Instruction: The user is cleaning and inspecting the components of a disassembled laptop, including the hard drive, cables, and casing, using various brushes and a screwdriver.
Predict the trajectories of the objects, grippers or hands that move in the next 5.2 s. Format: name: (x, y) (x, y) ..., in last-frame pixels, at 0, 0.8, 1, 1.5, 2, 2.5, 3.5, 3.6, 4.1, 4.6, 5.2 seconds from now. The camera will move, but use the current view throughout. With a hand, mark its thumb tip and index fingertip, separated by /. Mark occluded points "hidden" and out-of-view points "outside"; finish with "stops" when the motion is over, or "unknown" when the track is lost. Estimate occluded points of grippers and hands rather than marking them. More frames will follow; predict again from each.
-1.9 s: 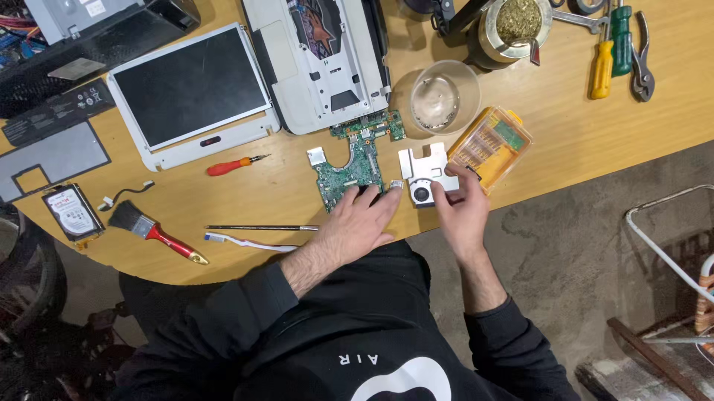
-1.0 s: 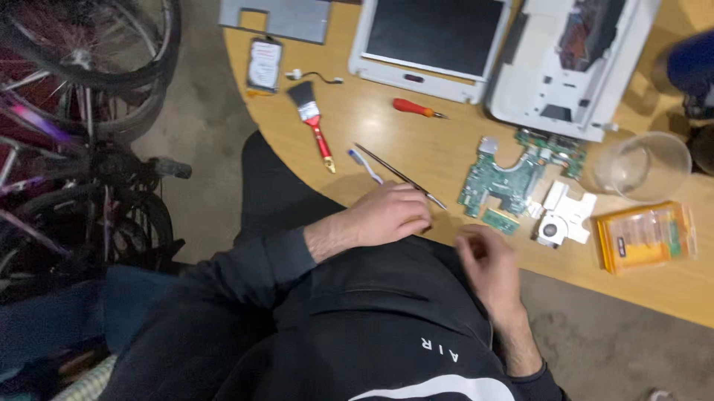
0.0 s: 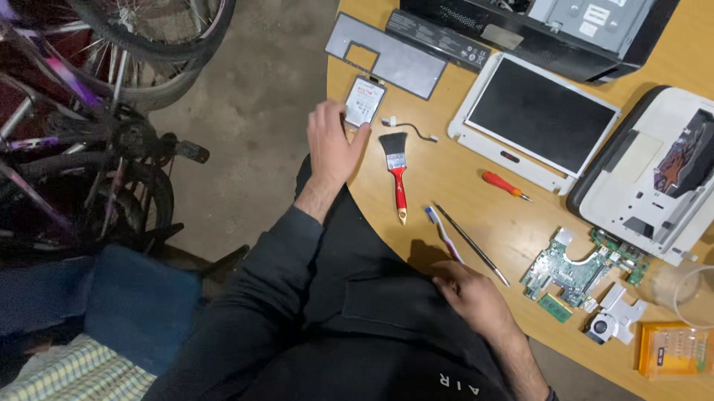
laptop hard drive in caddy: (363, 102) (456, 284) (483, 300) (445, 298) (457, 327) (464, 337) (482, 336) (483, 337) (478, 331) stops
pink and white toothbrush: (445, 236) (445, 236) (445, 236) (458, 245) (494, 279) (501, 314) (509, 316) (515, 319) (515, 310) (481, 218) (520, 245)
long thin black paintbrush: (472, 244) (472, 244) (472, 244) (472, 244) (472, 244) (472, 244) (472, 244) (472, 244) (472, 244) (472, 244) (552, 304)
left hand: (365, 125)/(346, 111) (449, 298)/(456, 260) (455, 319)/(466, 264) (440, 280)/(444, 275) (431, 287)/(454, 290) (441, 290)/(462, 302) (450, 286)/(460, 305) (450, 288)/(460, 307) (439, 279)/(460, 303) (425, 316)/(468, 287) (427, 331)/(469, 281)
right hand: (436, 280)/(433, 268) (461, 295)/(448, 285) (475, 300)/(487, 296) (460, 269)/(466, 256) (498, 297)/(498, 276) (499, 321)/(500, 318) (511, 323)/(510, 321) (517, 325)/(517, 325) (516, 317)/(511, 316) (479, 218)/(486, 216) (556, 299)/(558, 296)

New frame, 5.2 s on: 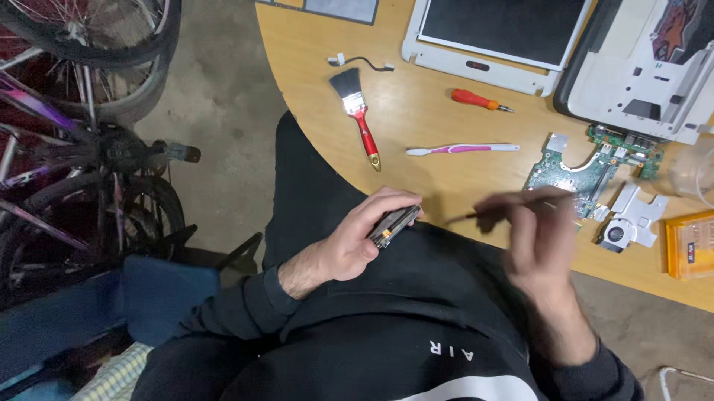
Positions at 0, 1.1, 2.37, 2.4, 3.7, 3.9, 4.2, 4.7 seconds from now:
laptop hard drive in caddy: (395, 226) (408, 235) (410, 235) (409, 236) (409, 252) (412, 259) stops
long thin black paintbrush: (513, 205) (570, 288) (582, 292) (581, 293) (590, 160) (572, 156) (550, 167) (570, 161)
left hand: (370, 250)/(419, 197) (394, 265)/(431, 207) (399, 265)/(432, 208) (399, 265)/(432, 209) (412, 235)/(432, 228) (417, 241)/(438, 228) (424, 248)/(446, 238) (416, 247)/(432, 246)
right hand: (518, 200)/(522, 197) (496, 275)/(511, 275) (490, 272)/(500, 271) (487, 278)/(495, 277) (481, 195)/(490, 187) (466, 203)/(468, 201) (462, 207)/(458, 201) (471, 212)/(467, 206)

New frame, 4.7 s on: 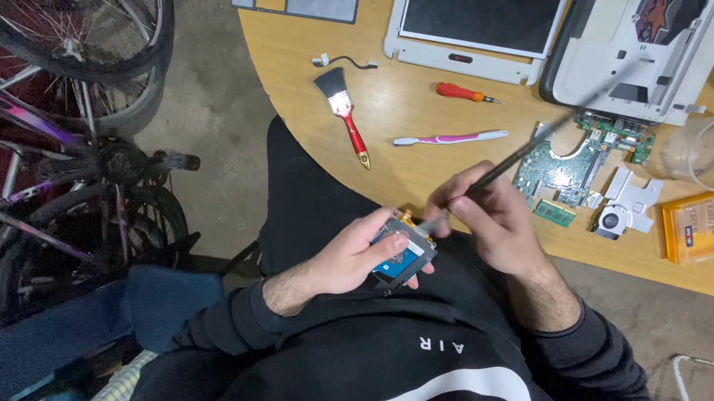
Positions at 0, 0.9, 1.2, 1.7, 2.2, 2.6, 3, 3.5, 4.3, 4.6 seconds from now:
laptop hard drive in caddy: (400, 254) (403, 254) (388, 236) (389, 230) (386, 219) (390, 223) (387, 222) (394, 222) (395, 223) (376, 217)
pink and white toothbrush: (451, 138) (451, 138) (451, 138) (431, 139) (437, 202) (420, 210) (427, 208) (420, 202) (425, 206) (464, 204)
long thin black paintbrush: (531, 145) (513, 168) (431, 180) (400, 183) stops
left hand: (402, 241)/(418, 239) (406, 243)/(422, 241) (394, 229)/(393, 232) (397, 238)/(403, 229) (379, 214)/(384, 209) (386, 210)/(386, 213) (384, 207)/(384, 210) (394, 204)/(397, 208) (396, 208)/(393, 211) (378, 200)/(374, 211)
right hand: (454, 203)/(451, 197) (448, 205)/(447, 200) (434, 198)/(445, 196) (438, 152)/(439, 139) (449, 209)/(437, 199) (440, 215)/(433, 218) (444, 214)/(440, 217) (431, 209)/(429, 212) (435, 214)/(431, 217) (468, 214)/(464, 214)

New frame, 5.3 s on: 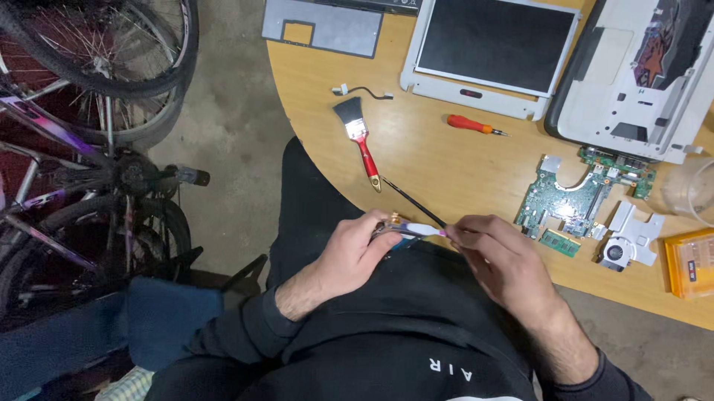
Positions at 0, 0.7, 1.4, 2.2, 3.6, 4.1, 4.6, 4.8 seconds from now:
laptop hard drive in caddy: (395, 236) (405, 241) (378, 231) (416, 250) (417, 263) (415, 260) (417, 264) (413, 260)
pink and white toothbrush: (443, 233) (441, 236) (438, 181) (447, 188) stops
long thin black paintbrush: (419, 206) (419, 206) (419, 206) (574, 172) (564, 189) (542, 211) (571, 212) (571, 201)
left hand: (397, 230)/(393, 230) (405, 239)/(401, 242) (376, 225)/(366, 224) (423, 238)/(432, 232) (421, 247)/(422, 252) stops
right hand: (451, 238)/(452, 243) (446, 243)/(449, 246) (441, 194)/(445, 190) (486, 210)/(490, 196) (483, 227)/(480, 222) (482, 232)/(480, 227) (461, 234)/(483, 222) (467, 231)/(487, 223)

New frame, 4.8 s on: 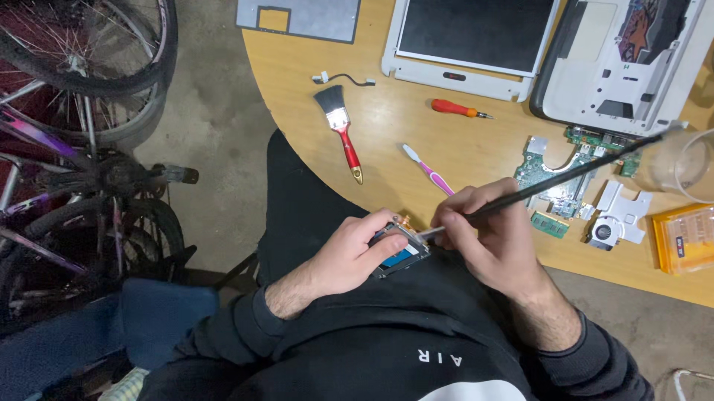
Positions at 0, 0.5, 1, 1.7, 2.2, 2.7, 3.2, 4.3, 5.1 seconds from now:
laptop hard drive in caddy: (398, 250) (381, 223) (383, 211) (458, 217) (513, 244) (529, 251) (540, 248) stops
pink and white toothbrush: (434, 176) (434, 176) (434, 176) (434, 176) (434, 176) (434, 176) (434, 176) (422, 171) (420, 172)
long thin black paintbrush: (551, 183) (531, 153) (435, 146) (436, 145) (436, 145) (436, 145) (436, 145) (420, 164) (421, 166)
wide red-handled paintbrush: (341, 130) (341, 130) (341, 130) (341, 130) (341, 130) (341, 130) (341, 130) (319, 121) (328, 124)
short black cable with white connectors: (345, 76) (345, 76) (345, 76) (345, 76) (345, 76) (345, 76) (345, 76) (345, 76) (318, 71)
left hand: (400, 238)/(402, 240) (389, 209)/(394, 210) (387, 216)/(379, 212) (424, 203)/(429, 161) (487, 232)/(495, 213) (502, 254)/(502, 228) (498, 248)/(505, 231) (327, 139)/(311, 147) (296, 85)/(292, 80)
right hand: (449, 218)/(469, 209) (460, 200)/(467, 197) (444, 177)/(451, 160) (476, 235)/(477, 221) (525, 256)/(550, 237) (531, 263)/(558, 248) (554, 257)/(583, 253) (436, 193)/(444, 171) (440, 178)/(446, 172)

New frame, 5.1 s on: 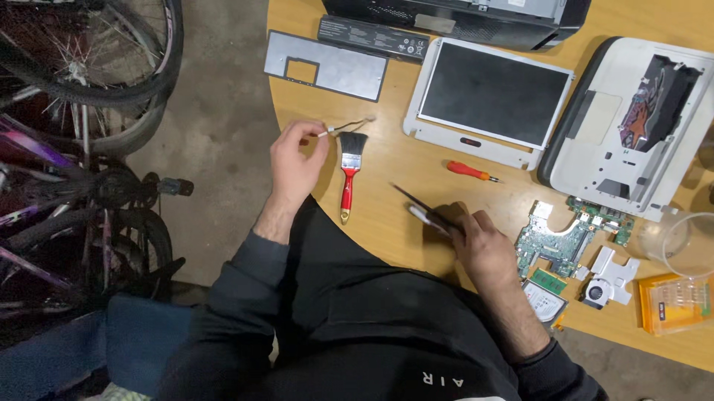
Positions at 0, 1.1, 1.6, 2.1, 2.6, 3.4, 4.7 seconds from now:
pink and white toothbrush: (435, 223) (481, 217) (485, 230) stops
long thin black paintbrush: (435, 215) (480, 198) (620, 310) (605, 338) (604, 354) (609, 349) (598, 364)
short black cable with white connectors: (347, 125) (410, 270) (434, 311) (436, 318) (432, 321) (445, 316) (435, 315)
left hand: (325, 137)/(323, 134) (414, 251)/(422, 237) (439, 284)/(445, 273) (449, 295)/(453, 287) (446, 293)/(451, 290) (451, 309)/(460, 283) (444, 303)/(448, 282)
right hand: (454, 230)/(460, 225) (478, 233)/(494, 240) (499, 297)/(514, 284) (492, 311)/(508, 308) (484, 322)/(498, 322) (486, 319)/(504, 322) (493, 324)/(510, 323)

